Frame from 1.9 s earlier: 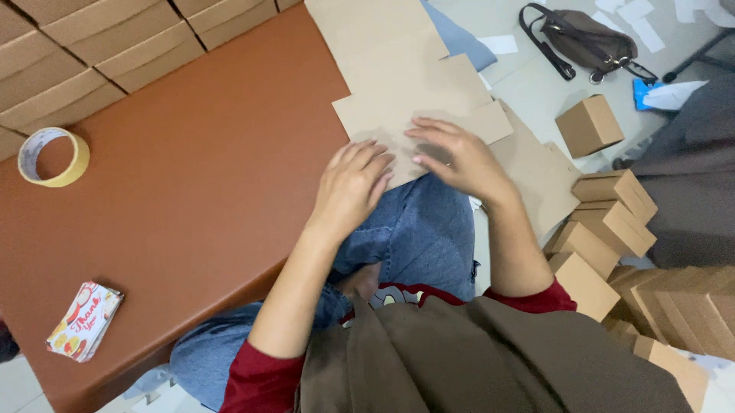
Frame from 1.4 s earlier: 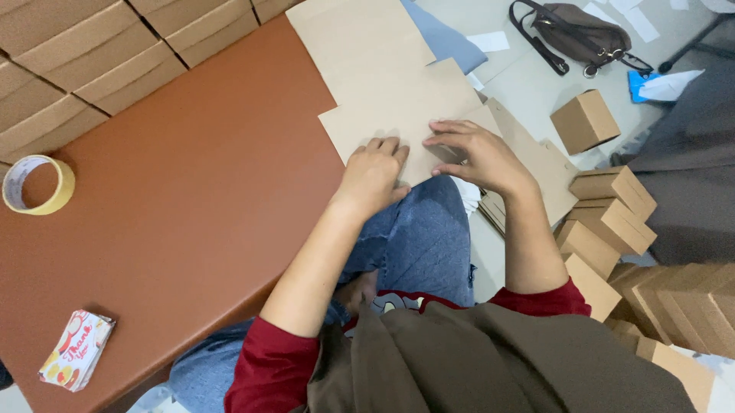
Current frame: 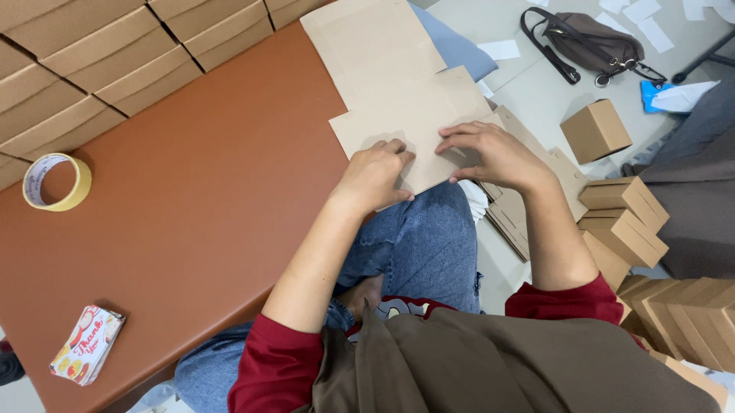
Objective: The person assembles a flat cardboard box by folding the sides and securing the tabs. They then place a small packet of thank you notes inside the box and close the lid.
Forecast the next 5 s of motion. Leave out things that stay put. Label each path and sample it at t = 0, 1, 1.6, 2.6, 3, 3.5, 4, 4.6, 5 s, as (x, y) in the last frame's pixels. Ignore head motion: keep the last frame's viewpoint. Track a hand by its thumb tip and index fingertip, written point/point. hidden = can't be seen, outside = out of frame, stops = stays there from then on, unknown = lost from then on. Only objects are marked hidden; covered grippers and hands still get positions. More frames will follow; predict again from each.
brown cardboard box blank: (394, 92) (396, 104) (303, 149) (178, 213) (170, 215) (177, 212) (182, 211) (204, 241) (191, 251)
left hand: (406, 199)/(411, 160) (396, 147)/(400, 148) (305, 241)/(320, 214) (182, 299)/(133, 289) (146, 315)/(144, 303) (183, 293)/(171, 271) (249, 312)/(177, 268) (216, 342)/(208, 304) (147, 307)/(70, 303)
right hand: (448, 183)/(437, 152) (458, 144)/(445, 134) (390, 192)/(376, 189) (282, 223)/(264, 206) (201, 333)/(179, 281) (265, 293)/(244, 249) (288, 265)/(263, 210) (331, 262)/(293, 252) (306, 235)/(295, 216)

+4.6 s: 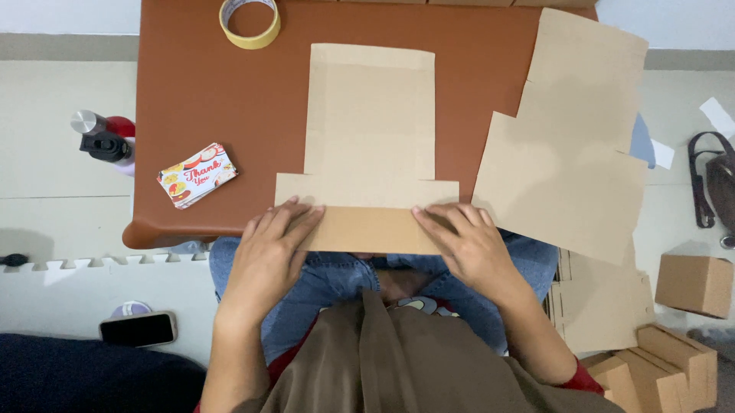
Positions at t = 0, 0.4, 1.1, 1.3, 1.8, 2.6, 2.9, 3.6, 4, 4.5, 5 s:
brown cardboard box blank: (369, 161) (362, 163) (364, 162) (362, 164) (359, 165) (362, 153) (370, 150) (365, 150) (363, 152) (366, 150) (408, 144)
left hand: (306, 249)/(321, 213) (283, 183)/(238, 139) (287, 165)/(277, 135) (249, 171)/(249, 160) (307, 209)/(310, 199) (368, 171)/(339, 131) (374, 167)/(367, 131) (383, 178)/(376, 136) (384, 177)/(377, 137) (404, 205)/(402, 182) (359, 200)/(357, 179)
right hand: (439, 248)/(416, 217) (440, 211)/(443, 189) (367, 229)/(343, 213) (323, 223)/(305, 200) (348, 218)/(317, 199) (372, 249)/(374, 209) (426, 205)/(450, 167) (386, 123)/(403, 92) (393, 174)/(413, 135) (435, 189)/(431, 166) (499, 167)/(503, 157)

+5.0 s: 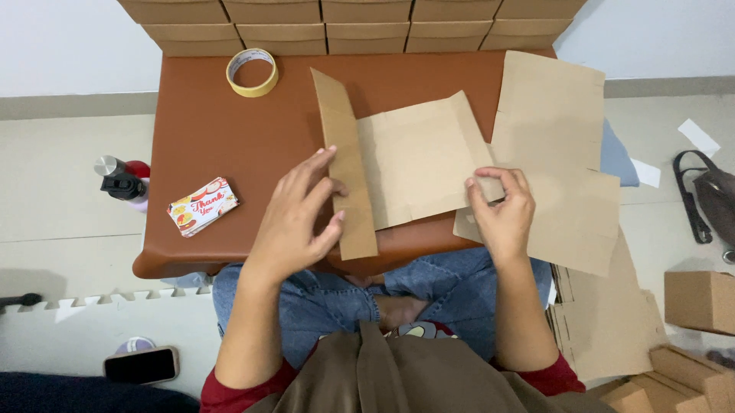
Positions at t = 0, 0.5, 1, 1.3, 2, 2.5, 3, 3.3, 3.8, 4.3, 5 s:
brown cardboard box blank: (388, 168) (362, 173) (352, 173) (350, 176) (349, 177) (365, 154) (362, 125) (361, 126) (362, 132) (361, 141) (361, 139)
left hand: (344, 217)/(342, 199) (346, 225)/(328, 167) (337, 226)/(349, 199) (338, 229)/(349, 201) (347, 212)/(350, 195) (371, 245)/(366, 201) (385, 218)/(394, 188) (349, 197)/(351, 158) (325, 204)/(337, 194) (366, 250)/(364, 229) (382, 237)/(379, 233)
right hand: (474, 185)/(476, 176) (404, 193)/(397, 169) (395, 219)/(399, 189) (386, 159)/(387, 140) (380, 226)/(381, 192) (440, 131)/(442, 127) (416, 77)/(415, 71) (419, 124)/(420, 115) (455, 204)/(445, 200) (424, 248)/(426, 226) (400, 220)/(389, 197)

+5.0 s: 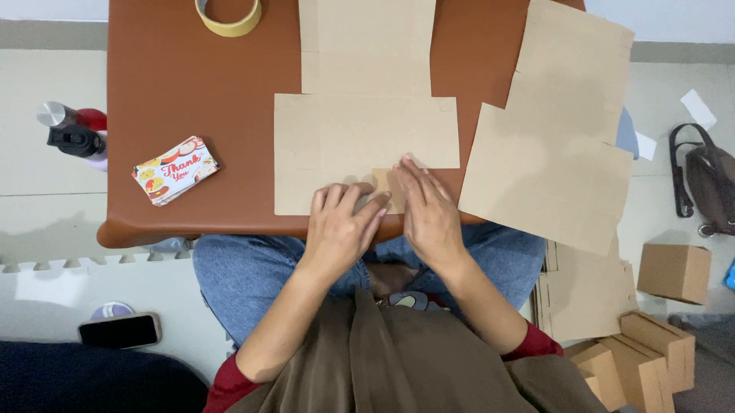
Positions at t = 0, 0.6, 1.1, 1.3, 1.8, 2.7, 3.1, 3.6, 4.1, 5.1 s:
brown cardboard box blank: (366, 99) (366, 100) (366, 97) (366, 96) (363, 98) (367, 95) (371, 94) (369, 94) (368, 139) (363, 143)
left hand: (385, 213)/(382, 208) (398, 192)/(391, 147) (400, 192)/(390, 154) (401, 194)/(390, 156) (328, 220)/(271, 180) (342, 174)/(274, 125) (355, 187)/(357, 154) (361, 126)/(356, 88) (391, 187)/(384, 143) (354, 168)/(309, 127)
right hand: (406, 194)/(395, 168) (411, 181)/(443, 136) (411, 163)/(399, 126) (401, 127)/(398, 99) (382, 195)/(396, 154) (368, 230)/(356, 194) (367, 232)/(359, 198) (368, 232)/(355, 196) (386, 283)/(370, 244) (396, 139)/(390, 110)

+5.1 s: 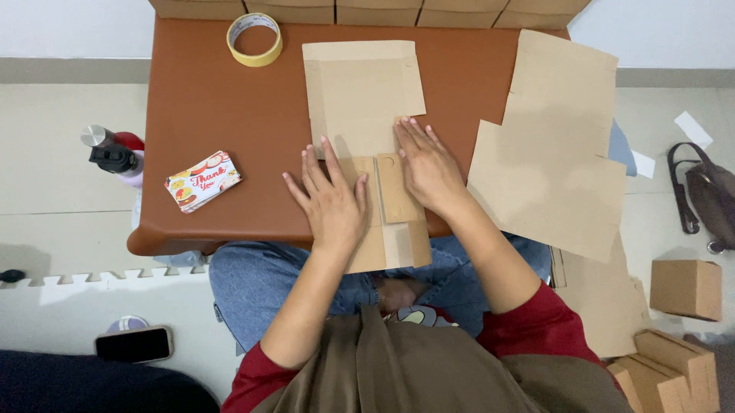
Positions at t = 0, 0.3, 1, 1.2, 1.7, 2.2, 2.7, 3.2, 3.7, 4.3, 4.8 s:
brown cardboard box blank: (372, 156) (373, 157) (373, 157) (374, 156) (378, 153) (375, 154) (376, 153) (374, 153) (337, 147) (367, 153) (380, 149)
left hand: (364, 178)/(324, 141) (370, 174)/(342, 136) (348, 137)/(333, 93) (355, 133)/(341, 97) (332, 92)/(334, 56) (334, 91)/(335, 59) (339, 82)/(334, 52) (332, 60)/(318, 38) (213, 105)/(190, 95) (254, 189)/(225, 167) (439, 190)/(443, 186)
right hand: (402, 152)/(396, 127) (409, 152)/(396, 130) (409, 141)/(398, 107) (411, 140)/(393, 106) (399, 85)/(400, 66) (390, 73)/(404, 41) (390, 69)/(394, 37) (408, 101)/(415, 57) (488, 216)/(486, 188) (490, 184)/(486, 183) (488, 199)/(495, 203)

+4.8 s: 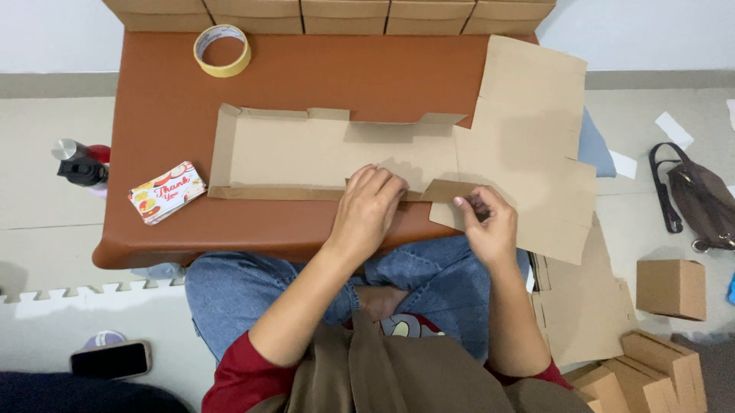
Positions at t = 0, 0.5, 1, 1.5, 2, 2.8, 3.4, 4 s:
brown cardboard box blank: (345, 153) (340, 150) (338, 149) (336, 150) (333, 150) (347, 136) (334, 135) (343, 138)
left hand: (402, 192)/(405, 188) (412, 202)/(406, 210) (413, 202)/(406, 212) (411, 202)/(407, 208) (412, 208)/(405, 207) (363, 254)/(349, 225) (300, 238)/(298, 242) (325, 219)/(322, 219)
right hand: (456, 200)/(463, 204) (427, 191)/(422, 188) (424, 191)/(420, 193) (420, 192)/(409, 188) (422, 150)/(410, 154) (385, 194)/(382, 197) (375, 202)/(371, 201) (340, 229)/(343, 237)

